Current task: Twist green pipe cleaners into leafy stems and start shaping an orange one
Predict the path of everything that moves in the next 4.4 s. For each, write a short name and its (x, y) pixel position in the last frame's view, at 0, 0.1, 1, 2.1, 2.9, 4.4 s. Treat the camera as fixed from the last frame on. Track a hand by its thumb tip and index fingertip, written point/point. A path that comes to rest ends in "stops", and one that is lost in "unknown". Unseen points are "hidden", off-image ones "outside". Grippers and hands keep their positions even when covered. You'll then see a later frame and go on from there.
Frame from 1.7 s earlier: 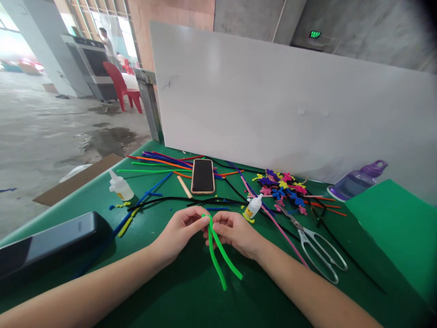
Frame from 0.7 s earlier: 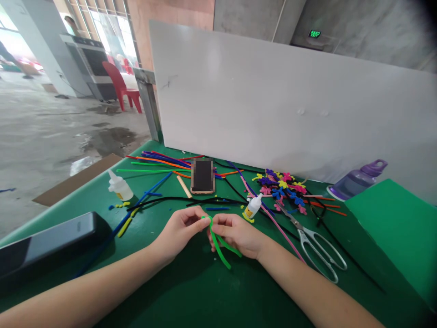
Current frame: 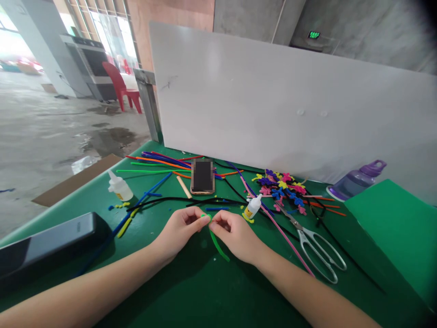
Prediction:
right hand: (211, 224)/(213, 231) (211, 225)/(213, 231) (218, 230)/(214, 227) (213, 223)/(213, 230) stops

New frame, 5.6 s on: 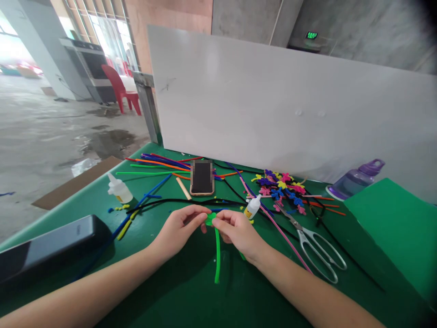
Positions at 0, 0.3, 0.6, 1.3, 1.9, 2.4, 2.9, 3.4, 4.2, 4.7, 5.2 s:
left hand: (207, 215)/(211, 216) (212, 221)/(210, 224) (210, 217)/(207, 223) (209, 226)/(208, 232) (212, 226)/(209, 233) (213, 224)/(204, 233) (214, 227)/(204, 234) (209, 214)/(207, 221) (213, 222)/(208, 231) (214, 224)/(210, 232) (212, 229)/(209, 234)
right hand: (212, 220)/(216, 228) (211, 221)/(214, 229) (214, 216)/(214, 230) (211, 231)/(209, 243) (211, 230)/(216, 240) (208, 233)/(218, 237) (216, 233)/(218, 242) (214, 224)/(211, 229) (218, 223)/(216, 225) (218, 224)/(217, 226) (217, 226)/(214, 225)

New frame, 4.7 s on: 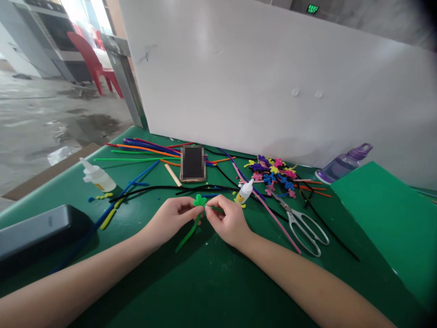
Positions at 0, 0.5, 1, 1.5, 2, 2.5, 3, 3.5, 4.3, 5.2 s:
green pipe cleaner: (199, 211) (199, 213) (200, 206) (201, 201) (200, 201) (203, 195) (215, 196) (214, 205) (212, 199) (212, 198)
left hand: (204, 210)/(200, 218) (203, 214)/(200, 219) (205, 206)/(201, 213) (203, 205)/(198, 212) (204, 201)/(197, 210) (206, 194)/(201, 204) (218, 190)/(212, 202) (217, 202)/(212, 210) (217, 195)/(212, 206) (217, 194)/(212, 205)
right hand: (209, 209)/(207, 211) (208, 212)/(205, 210) (210, 208)/(206, 206) (210, 204)/(206, 203) (210, 203)/(207, 202) (215, 197)/(213, 196) (224, 193)/(223, 196) (222, 199)/(221, 201) stops

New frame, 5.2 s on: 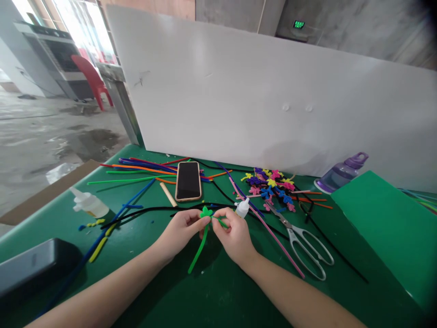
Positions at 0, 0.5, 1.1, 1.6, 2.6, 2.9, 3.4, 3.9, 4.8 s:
green pipe cleaner: (207, 221) (207, 222) (207, 222) (207, 222) (206, 221) (205, 223) (202, 224) (205, 230) (208, 232)
right hand: (214, 221)/(215, 222) (214, 221)/(215, 224) (213, 219)/(214, 222) (213, 220)/(214, 223) (211, 226)/(210, 232) (209, 229)/(206, 233) (212, 222)/(207, 231) (210, 228)/(203, 241) (210, 234)/(212, 244)

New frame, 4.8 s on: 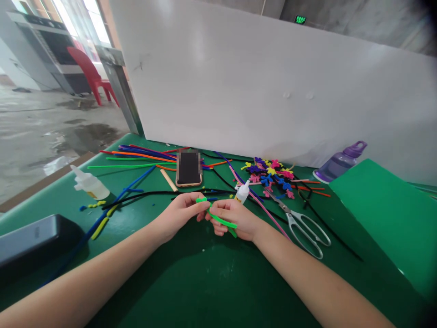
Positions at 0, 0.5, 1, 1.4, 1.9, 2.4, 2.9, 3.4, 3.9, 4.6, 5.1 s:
green pipe cleaner: (210, 210) (210, 208) (208, 210) (207, 209) (213, 203) (208, 203) (207, 204) (206, 204) (209, 201) stops
left hand: (211, 203)/(206, 212) (210, 201)/(205, 212) (211, 204)/(207, 211) (210, 203)/(203, 215) (204, 195)/(214, 198) (211, 203)/(204, 211) (208, 198)/(206, 205) (210, 204)/(205, 209) (212, 206)/(210, 203) (213, 209)/(211, 205) (214, 210)/(211, 199)
right hand: (211, 210)/(213, 220) (212, 207)/(215, 216) (210, 208)/(214, 216) (210, 214)/(213, 221) (213, 204)/(213, 212) (207, 210)/(211, 217) (214, 211)/(207, 207) (213, 210)/(208, 212) (214, 206)/(211, 209) stops

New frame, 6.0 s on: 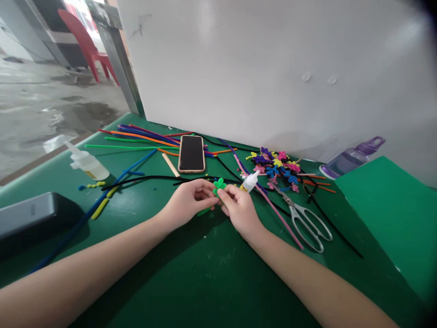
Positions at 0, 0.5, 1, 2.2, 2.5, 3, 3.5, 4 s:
green pipe cleaner: (218, 188) (220, 187) (214, 182) (212, 187) (212, 188) (210, 189) (213, 192) (211, 193)
left hand: (220, 201)/(218, 193) (220, 198)/(216, 192) (215, 191)/(213, 188) (216, 192)/(214, 198) (216, 191)/(213, 198) (216, 191)/(211, 199) (218, 196)/(215, 201) (218, 191)/(216, 201)
right hand: (218, 190)/(221, 200) (221, 187)/(224, 200) (219, 189)/(217, 191) (220, 190)/(217, 191) (220, 191)/(216, 191) (220, 192)/(217, 191) (221, 193)/(220, 196) (220, 192)/(217, 191)

